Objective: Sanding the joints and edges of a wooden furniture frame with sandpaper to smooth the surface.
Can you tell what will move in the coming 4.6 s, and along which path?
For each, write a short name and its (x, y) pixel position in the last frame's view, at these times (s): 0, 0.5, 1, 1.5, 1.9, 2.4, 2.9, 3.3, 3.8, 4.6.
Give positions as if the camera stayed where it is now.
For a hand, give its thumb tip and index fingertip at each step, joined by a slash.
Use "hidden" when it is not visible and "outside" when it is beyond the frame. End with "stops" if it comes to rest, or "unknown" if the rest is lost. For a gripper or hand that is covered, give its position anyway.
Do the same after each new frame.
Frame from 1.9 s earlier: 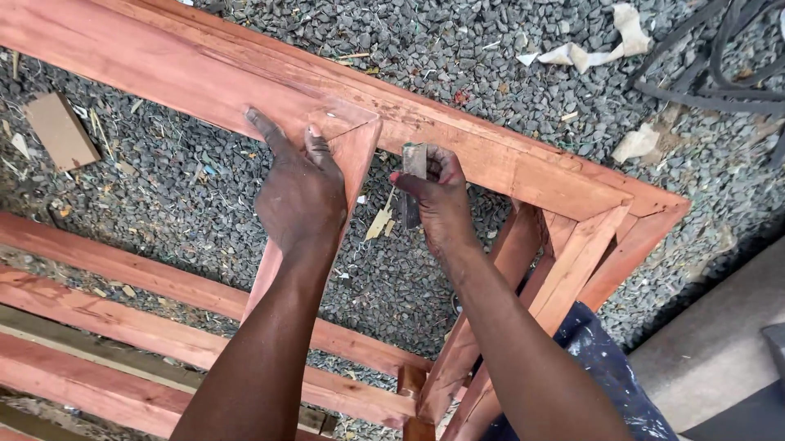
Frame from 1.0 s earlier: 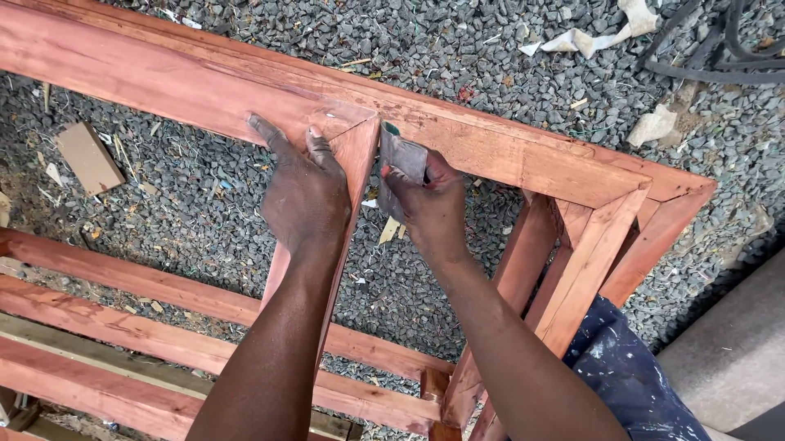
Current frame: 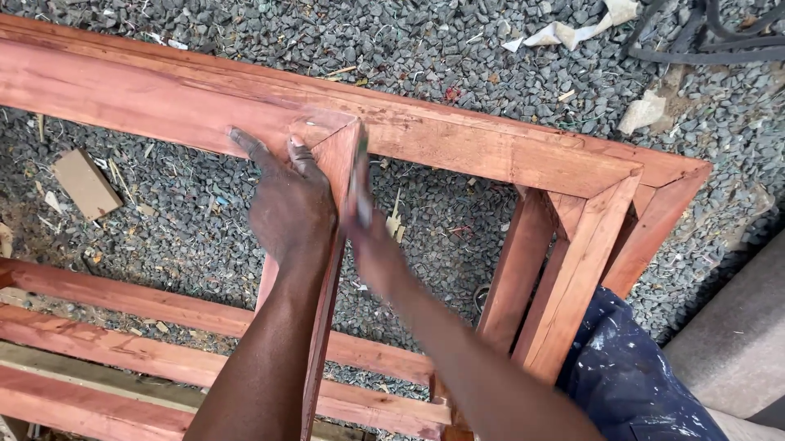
folded grey sandpaper: (362, 181) (371, 139) (369, 155) (379, 114) (376, 107) (373, 91) (379, 134) (378, 126) (387, 137) (414, 73)
left hand: (295, 143)/(233, 133) (303, 139)/(242, 136) (340, 138)/(246, 134) (340, 136)/(246, 127) (335, 130)/(244, 123) (334, 128)/(244, 120) (327, 129)/(242, 123) (329, 128)/(245, 123) (330, 129)/(246, 122) (284, 138)/(240, 121)
right hand: (347, 215)/(359, 221) (350, 156)/(374, 113) (372, 146)/(364, 130) (379, 125)/(363, 109) (388, 117)/(378, 121) (377, 92)/(376, 104) (375, 158)/(363, 139) (393, 145)/(382, 125) (384, 138)/(377, 122) (428, 94)/(410, 80)

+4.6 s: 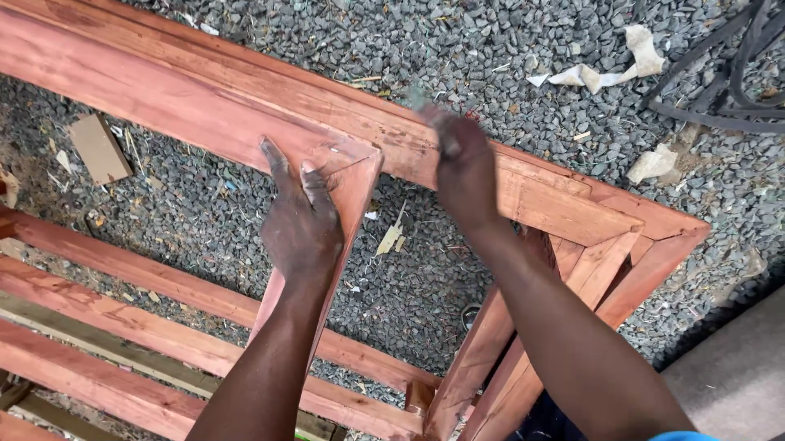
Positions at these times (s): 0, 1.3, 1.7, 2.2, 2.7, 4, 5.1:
folded grey sandpaper: (434, 120) (366, 282) (396, 223) (397, 164) (393, 151) (377, 138) (387, 177)
right hand: (445, 141)/(430, 126) (361, 267)/(351, 279) (411, 208)/(400, 199) (398, 179)/(388, 161) (403, 187)/(391, 161) (400, 164)/(371, 142) (379, 199)/(386, 167)

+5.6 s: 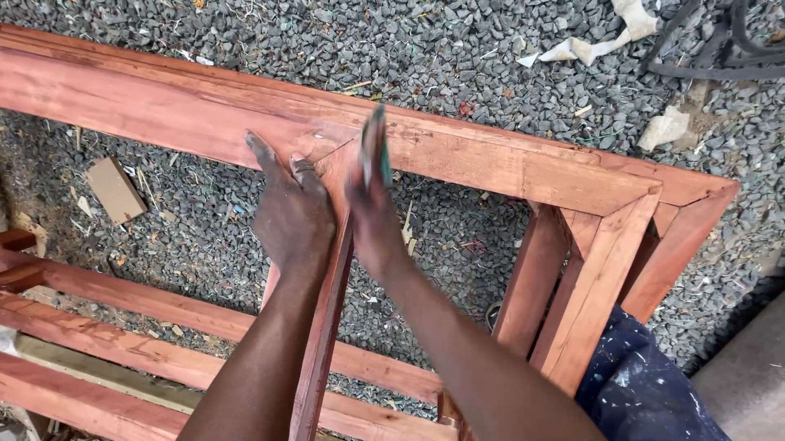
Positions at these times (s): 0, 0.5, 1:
folded grey sandpaper: (374, 147) (415, 125) (499, 275)
left hand: (297, 162)/(250, 135) (306, 149)/(246, 134) (420, 196)/(415, 184)
right hand: (348, 185)/(366, 157) (431, 116)/(410, 105) (500, 261)/(496, 242)

